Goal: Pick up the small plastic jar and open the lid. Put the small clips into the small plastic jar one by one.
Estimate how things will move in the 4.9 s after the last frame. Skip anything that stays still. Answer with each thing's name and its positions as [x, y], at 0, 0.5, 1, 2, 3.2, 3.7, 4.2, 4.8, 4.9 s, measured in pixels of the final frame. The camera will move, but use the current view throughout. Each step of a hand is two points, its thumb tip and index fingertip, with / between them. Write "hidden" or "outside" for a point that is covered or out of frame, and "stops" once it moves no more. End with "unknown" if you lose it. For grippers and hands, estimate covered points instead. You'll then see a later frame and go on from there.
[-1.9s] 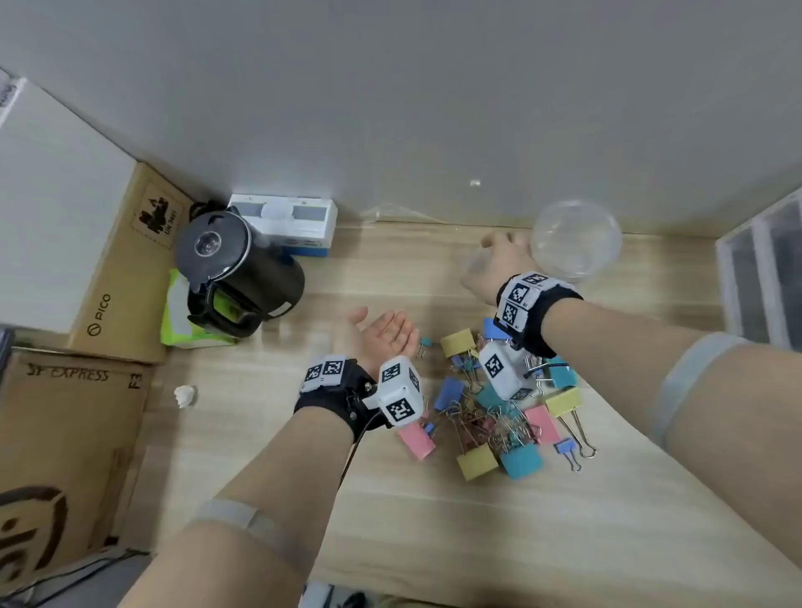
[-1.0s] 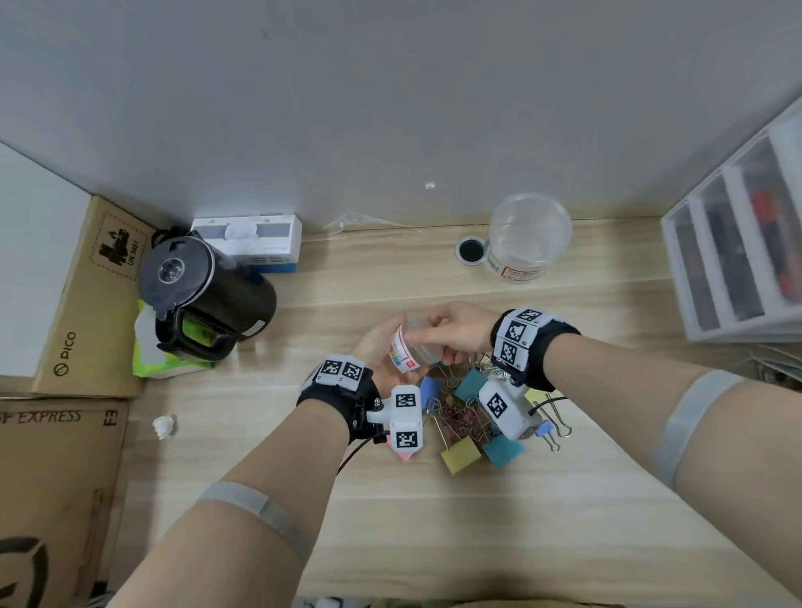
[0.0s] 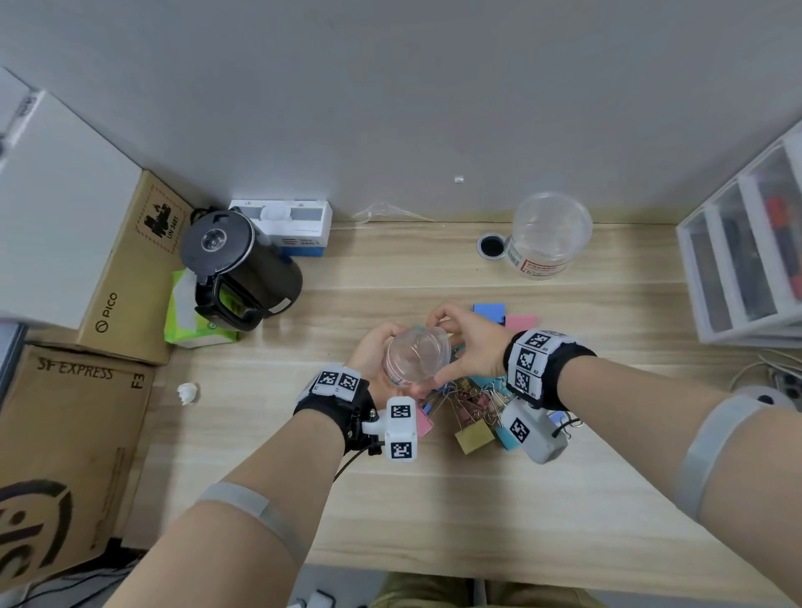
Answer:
small clear plastic jar: [417, 355] [368, 383] [350, 397] [393, 420] [384, 412] [386, 402] [400, 432] [395, 416] [397, 410]
small teal binder clip: hidden [415, 332] [409, 342] hidden hidden hidden [409, 437] [404, 420] [407, 412]
left hand: [416, 337]/[438, 349] [372, 360]/[392, 372] [353, 375]/[369, 389] [402, 399]/[424, 421] [392, 391]/[411, 412] [391, 380]/[411, 399] [413, 408]/[427, 433] [403, 393]/[421, 416] [407, 387]/[425, 407]
right hand: [434, 384]/[431, 330] [444, 352]/[419, 329] [427, 333]/[411, 337] [429, 384]/[418, 384] [413, 355]/[419, 371] [401, 374]/[390, 382] [438, 428]/[425, 410] [453, 376]/[445, 369] [483, 363]/[461, 356]

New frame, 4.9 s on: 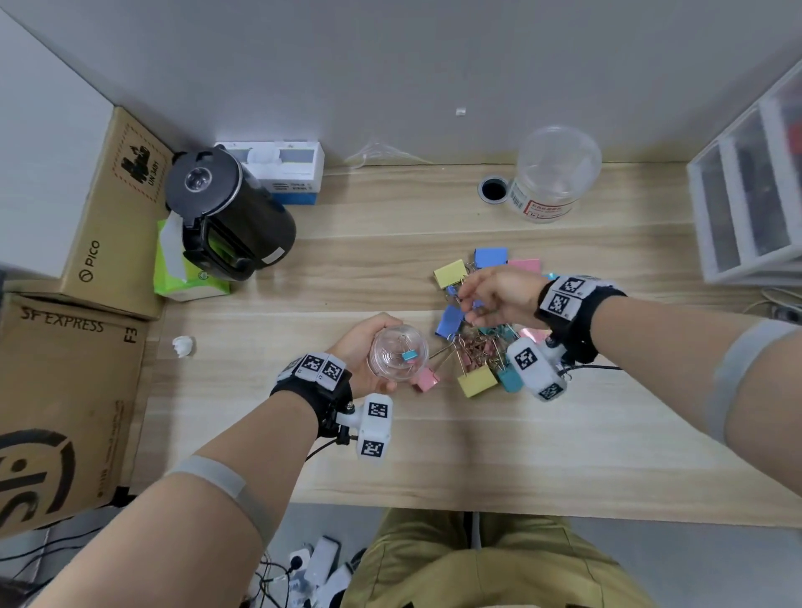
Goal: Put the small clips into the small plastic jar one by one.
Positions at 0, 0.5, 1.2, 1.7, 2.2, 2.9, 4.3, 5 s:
small clear plastic jar: [399, 353] [435, 352] [451, 340] [460, 331] [459, 327] [455, 325] stops
small teal binder clip: [409, 355] [445, 354] [461, 341] [470, 333] [469, 329] [464, 327] stops
bunch of small colored binder clips: [476, 305] hidden hidden hidden hidden hidden hidden [534, 276]
left hand: [408, 330]/[426, 350] [447, 330]/[463, 357] [464, 315]/[475, 336] [479, 307]/[488, 324] [471, 302]/[490, 320] [469, 297]/[482, 318] [456, 302]/[481, 317] [467, 299]/[480, 319]
right hand: [486, 305]/[463, 298] [525, 311]/[511, 312] [532, 307]/[527, 286] [545, 289]/[554, 280] [537, 298]/[538, 281] [538, 285]/[542, 282] [513, 307]/[504, 300] [518, 263]/[521, 273]

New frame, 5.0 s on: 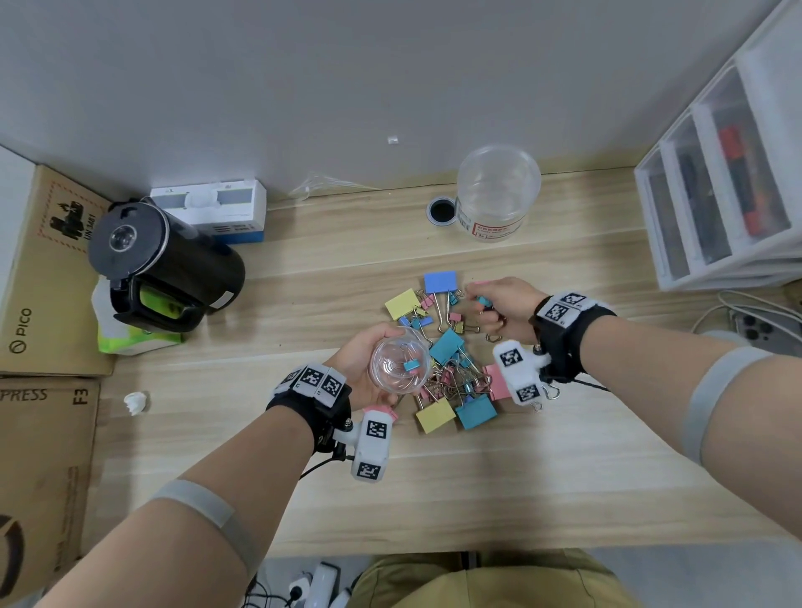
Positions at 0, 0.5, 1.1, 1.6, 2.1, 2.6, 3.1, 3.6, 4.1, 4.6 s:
small clear plastic jar: [400, 364] [399, 366] [393, 364] [392, 363] [394, 365] [402, 366] [404, 369] [398, 373] [396, 370] [394, 345]
small teal binder clip: [411, 365] [410, 368] [404, 367] [403, 364] [405, 367] [412, 367] [414, 371] [410, 374] [406, 371] [403, 346]
left hand: [412, 336]/[431, 352] [410, 339]/[432, 357] [402, 338]/[427, 357] [401, 335]/[426, 354] [402, 338]/[427, 356] [413, 340]/[431, 352] [415, 343]/[433, 359] [408, 348]/[428, 362] [402, 345]/[425, 361] [400, 322]/[422, 343]
right hand: [467, 289]/[469, 300] [470, 302]/[459, 300] [466, 334]/[459, 316] [457, 326]/[455, 311] [460, 323]/[462, 324] [492, 303]/[477, 307] [480, 325]/[485, 320] [473, 344]/[468, 321] [471, 331]/[477, 317] [407, 329]/[424, 334]

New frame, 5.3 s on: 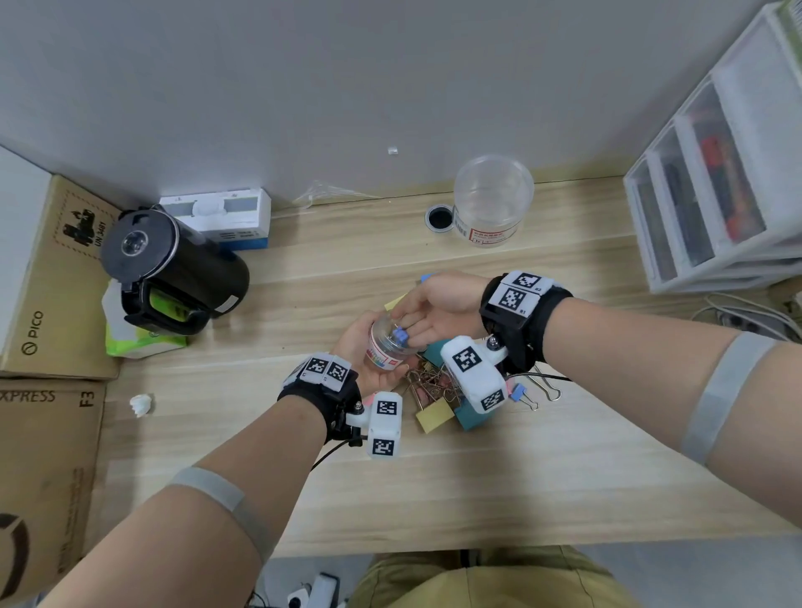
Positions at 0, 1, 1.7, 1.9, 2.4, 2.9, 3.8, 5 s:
small clear plastic jar: [388, 343] [367, 346] [379, 336] [367, 347] [360, 349] [359, 350] [363, 353] [365, 345]
bunch of small colored binder clips: [400, 336] [369, 344] [380, 334] [368, 345] [360, 349] [359, 349] [363, 352] hidden
left hand: [395, 319]/[422, 340] [366, 322]/[390, 339] [377, 313]/[403, 331] [365, 324]/[389, 341] [357, 326]/[381, 343] [356, 327]/[381, 342] [359, 330]/[384, 348] [366, 320]/[389, 334]
right hand: [404, 317]/[391, 326] [457, 295]/[451, 293] [398, 301]/[399, 295] [432, 313]/[423, 302] [440, 323]/[430, 286] [427, 331]/[417, 303] [427, 331]/[429, 319] [373, 330]/[364, 325]

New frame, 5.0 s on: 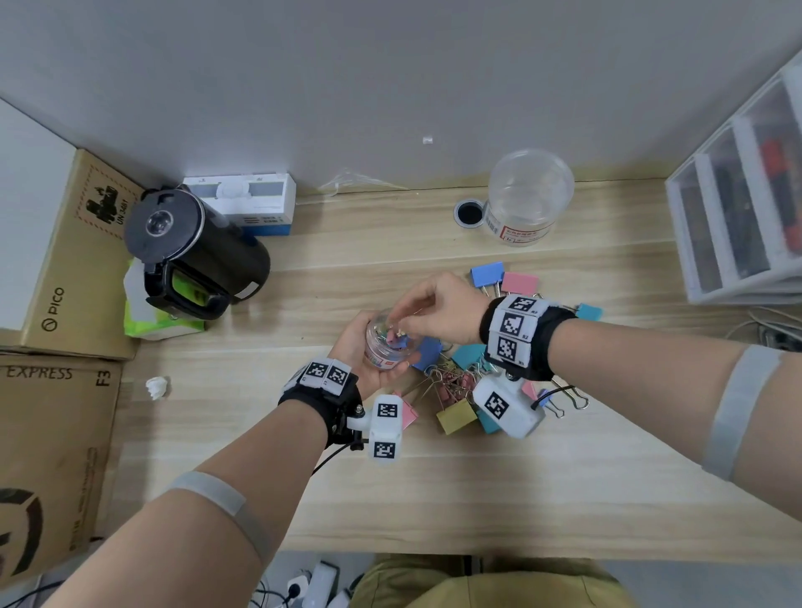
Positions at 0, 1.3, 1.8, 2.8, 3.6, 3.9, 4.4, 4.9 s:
small clear plastic jar: [388, 341] [362, 356] [359, 358] [387, 353] [386, 398] [381, 397] [399, 400] [406, 405]
medium teal binder clip: [467, 356] hidden hidden hidden [471, 345] [493, 337] stops
left hand: [391, 315]/[413, 331] [358, 335]/[383, 349] [354, 338]/[379, 353] [389, 327]/[414, 347] [395, 375]/[417, 398] [388, 373]/[411, 397] [406, 378]/[429, 395] [414, 383]/[438, 401]
right hand: [401, 326]/[392, 321] [430, 333]/[417, 317] [435, 329]/[430, 323] [390, 339]/[390, 333] [484, 379]/[476, 364] [476, 385]/[466, 363] [467, 384]/[449, 368] [457, 380]/[442, 372]

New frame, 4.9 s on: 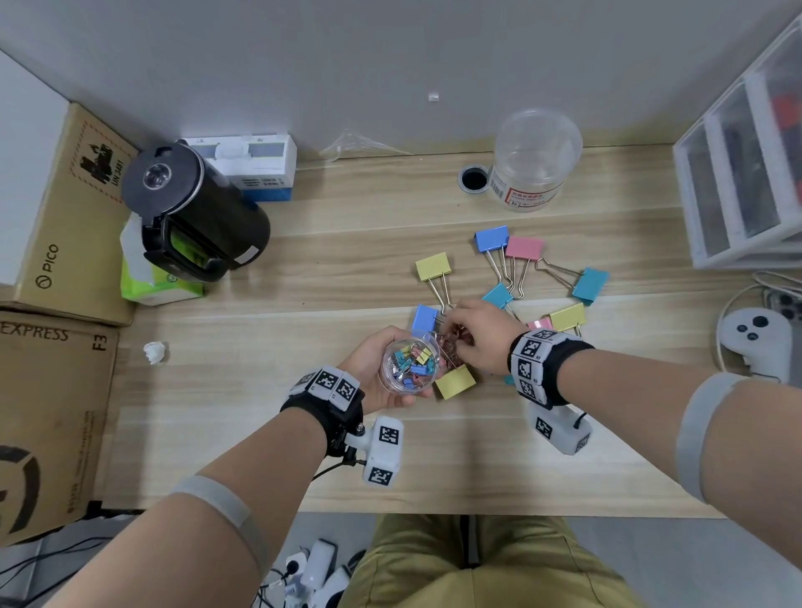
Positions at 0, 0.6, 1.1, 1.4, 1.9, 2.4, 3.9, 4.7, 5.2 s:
small clear plastic jar: [410, 365] [404, 362] [404, 360] [402, 357] [396, 344] [395, 352] [389, 351] [395, 357] [396, 357]
small pink binder clip: hidden hidden hidden hidden [423, 300] [408, 360] [400, 364] [405, 370] [406, 370]
left hand: [418, 342]/[441, 362] [412, 339]/[436, 359] [411, 337]/[435, 358] [409, 334]/[433, 352] [401, 324]/[423, 348] [401, 329]/[424, 350] [393, 327]/[416, 351] [397, 331]/[421, 355] [398, 331]/[424, 356]
right hand: [460, 342]/[445, 335] [458, 341]/[439, 328] [458, 338]/[436, 327] [452, 327]/[438, 322] [427, 315]/[419, 302] [450, 298]/[440, 293] [452, 334]/[431, 317] [454, 357]/[436, 340] [454, 357]/[440, 344]

